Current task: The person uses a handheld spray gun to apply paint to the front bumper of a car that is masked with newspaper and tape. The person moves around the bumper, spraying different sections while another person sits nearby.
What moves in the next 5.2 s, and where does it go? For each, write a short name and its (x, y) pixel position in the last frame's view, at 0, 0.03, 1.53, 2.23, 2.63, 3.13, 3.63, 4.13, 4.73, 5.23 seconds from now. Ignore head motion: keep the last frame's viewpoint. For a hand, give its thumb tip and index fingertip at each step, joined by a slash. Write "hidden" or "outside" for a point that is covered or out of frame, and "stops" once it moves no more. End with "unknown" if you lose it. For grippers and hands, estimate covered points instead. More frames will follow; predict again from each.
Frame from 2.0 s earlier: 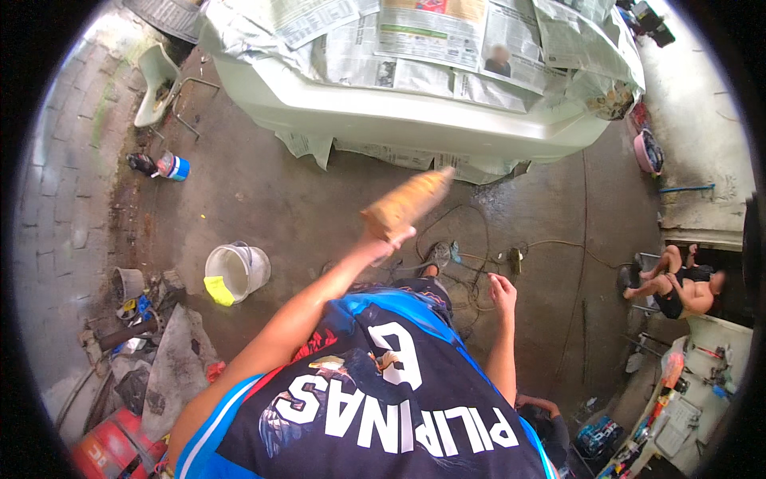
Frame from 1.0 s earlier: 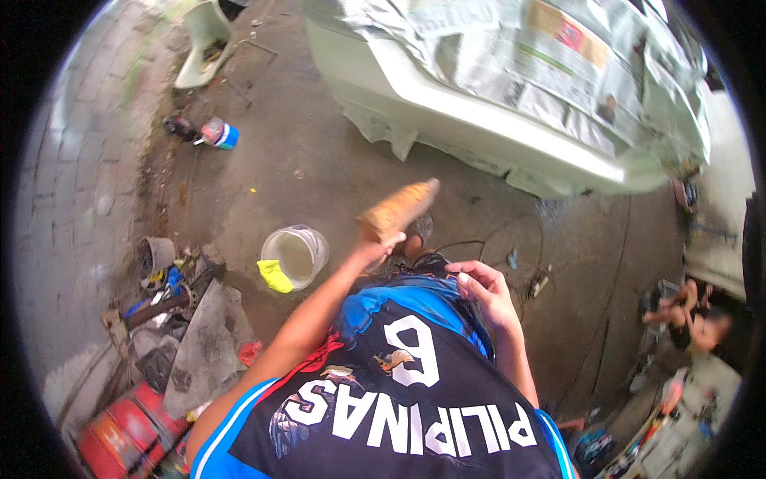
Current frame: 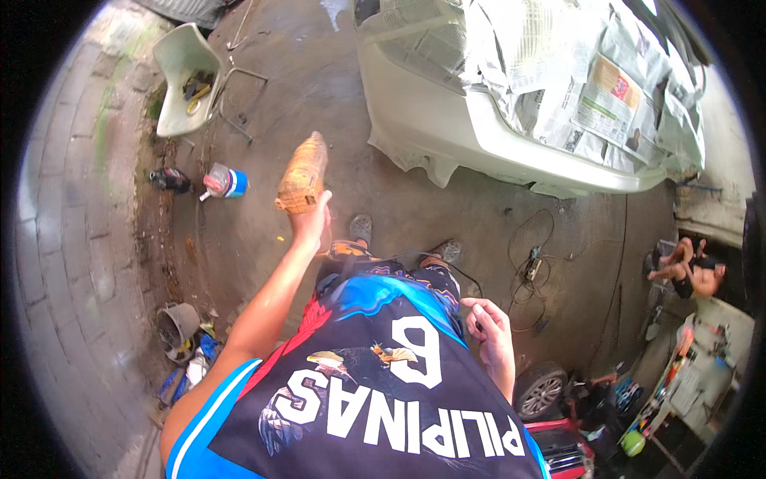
orange heat gun: (303, 176) (308, 173) (365, 191) (340, 168) (473, 170) (454, 189) (414, 202) (413, 195) (277, 90) (260, 11)
black power cord: (467, 279) (463, 280) hidden (531, 305) (580, 336) (627, 403) (581, 331) (517, 276) (413, 272) (374, 241)
left hand: (332, 194)/(326, 203) (339, 195)/(333, 203) (350, 212)/(346, 198) (343, 195)/(339, 196) (461, 209)/(455, 203) (443, 221)/(438, 218) (419, 235)/(417, 225) (414, 226)/(410, 218) (289, 113)/(287, 121) (275, 23)/(272, 28)
right hand: (477, 308)/(466, 303) (473, 308)/(463, 304) (468, 329)/(469, 325) (540, 321)/(539, 323) (645, 382)/(648, 366) (638, 394)/(648, 401) (613, 368)/(620, 360) (556, 313)/(558, 308) (425, 307)/(425, 321) (382, 298)/(379, 312)

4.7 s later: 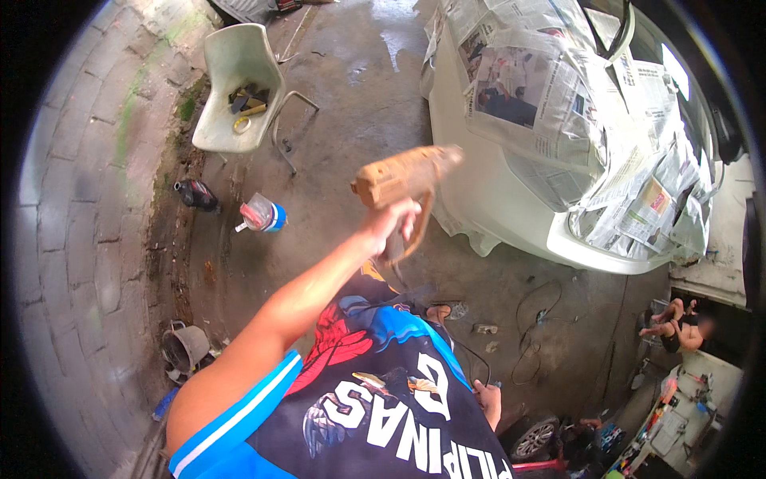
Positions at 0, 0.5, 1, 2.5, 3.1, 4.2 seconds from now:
orange heat gun: (403, 176) (381, 57) (366, 86) (421, 254) (507, 291) (462, 293)
black power cord: (469, 350) (440, 322) (435, 297) (504, 356) (565, 407) (596, 399)
left hand: (416, 209)/(411, 216) (398, 80)/(392, 85) (385, 98)/(381, 103) (426, 286)/(417, 289) (500, 317)/(493, 315) (473, 293)/(468, 301)
right hand: (477, 381)/(476, 392) (446, 374)/(441, 386) (442, 371)/(434, 380) (527, 391)/(530, 387) (572, 425)/(581, 420) (594, 418)/(594, 409)

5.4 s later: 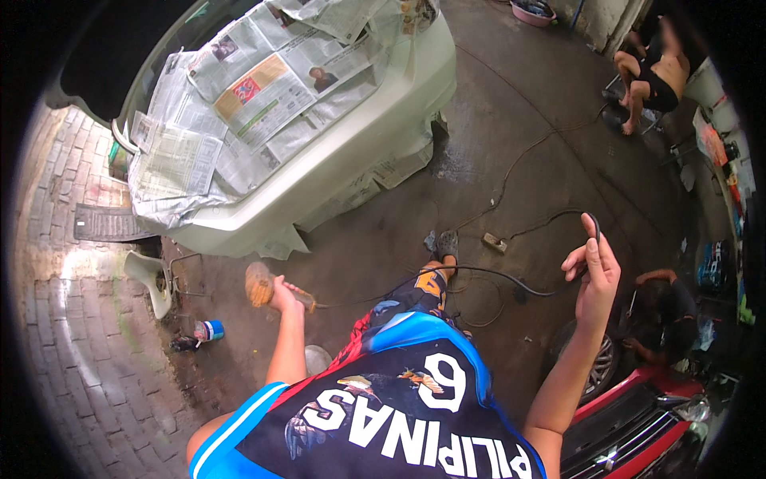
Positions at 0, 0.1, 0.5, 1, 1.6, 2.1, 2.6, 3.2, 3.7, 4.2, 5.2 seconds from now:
orange heat gun: (261, 285) (288, 247) (379, 68) (412, 121) (494, 39) (504, 53) (474, 137) (482, 121) (509, 76) (518, 94) (512, 144)
black power cord: (515, 280) (521, 247) (573, 142) (555, 140) (579, 132) (575, 138) (586, 148) (593, 108) (605, 71) (582, 82) (539, 85)
left hand: (283, 274)/(283, 282) (313, 246)/(312, 252) (410, 85)/(407, 93) (441, 124)/(440, 133) (510, 39)/(507, 44) (510, 66)/(499, 60) (489, 137)/(488, 143) (497, 118)/(502, 126) (528, 89)/(528, 95) (539, 100)/(531, 101) (531, 137)/(531, 144)
right hand: (595, 240)/(586, 218) (597, 219)/(589, 200) (611, 168)/(607, 157) (589, 161)/(585, 159) (610, 151)/(604, 151) (602, 152)/(597, 153) (605, 157)/(600, 159) (612, 103)/(604, 101) (622, 70)/(612, 66) (597, 55)/(590, 53) (575, 70)/(570, 75)

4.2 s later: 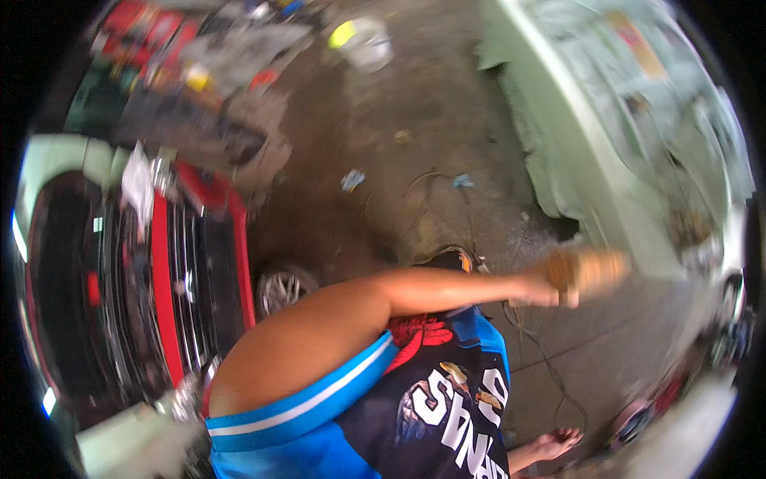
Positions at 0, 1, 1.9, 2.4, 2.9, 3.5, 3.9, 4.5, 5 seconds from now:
orange heat gun: (584, 272) (533, 255) (600, 326) (629, 290) (610, 345) (548, 266) (567, 334) (544, 262) (564, 368)
black power cord: (563, 401) (578, 353) (512, 375) (530, 364) (540, 362) (528, 398) (538, 386) (528, 384) (566, 356)
left hand: (571, 296)/(572, 288) (534, 286)/(527, 283) (589, 327)/(600, 316) (611, 320)/(607, 313) (596, 361)/(598, 348) (554, 287)/(546, 288) (556, 347)/(557, 332) (544, 286)/(537, 288) (547, 383)/(549, 372)
right hand: (578, 436)/(583, 431) (574, 406)/(571, 399) (528, 397)/(527, 389) (520, 390)/(517, 385) (536, 396)/(532, 391) (523, 418)/(521, 414) (531, 413)/(531, 410) (531, 400)/(528, 397) (588, 377)/(585, 367)

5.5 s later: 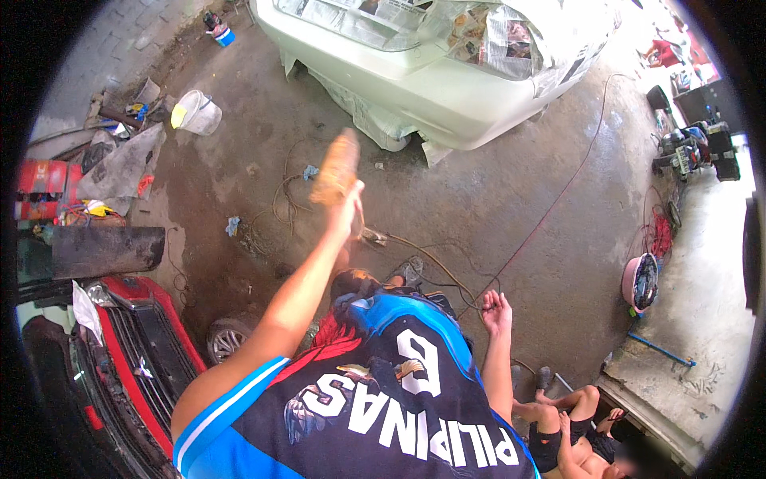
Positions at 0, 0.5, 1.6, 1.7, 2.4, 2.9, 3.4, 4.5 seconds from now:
orange heat gun: (336, 169) (399, 215) (216, 97) (214, 98) (258, 83) (330, 163) (222, 96) (243, 104)
black power cord: (449, 283) (453, 299) (373, 254) (374, 254) (395, 254) (384, 242) (378, 233) (367, 270)
left hand: (362, 184)/(359, 192) (397, 237)/(394, 215) (244, 106)/(238, 111) (242, 104)/(236, 109) (280, 96)/(276, 101) (333, 180)/(328, 188) (242, 98)/(241, 102) (251, 118)/(249, 118)
right hand: (503, 293)/(493, 291) (473, 316)/(474, 313) (397, 319)/(403, 315) (395, 320)/(400, 316) (427, 311)/(422, 309) (431, 314)/(424, 320) (410, 302)/(404, 308) (393, 291)/(393, 295)

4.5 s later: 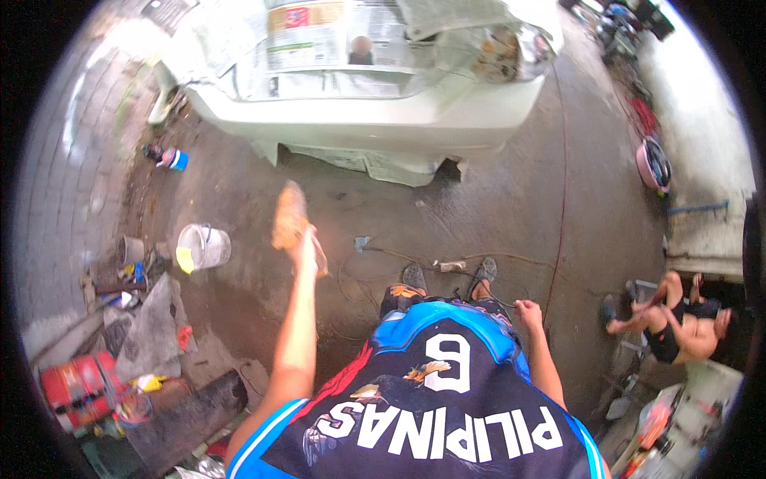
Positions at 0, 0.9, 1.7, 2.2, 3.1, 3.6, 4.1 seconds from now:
orange heat gun: (290, 217) (436, 235) (527, 202) (497, 236) (537, 192) (563, 118) (525, 184)
black power cord: (485, 299) (491, 307) (518, 307) (530, 298) (555, 274) (563, 223) (564, 248)
left hand: (310, 227)/(306, 229) (451, 251)/(443, 254) (535, 216)/(528, 216) (507, 247)/(499, 243) (537, 201)/(530, 193) (565, 132)/(557, 122) (532, 191)/(527, 189)
right hand: (518, 302)/(517, 306) (523, 312)/(522, 312) (522, 332)/(523, 325) (532, 325)/(536, 316) (562, 285)/(564, 274) (572, 277)/(572, 271) (572, 272)/(572, 266)

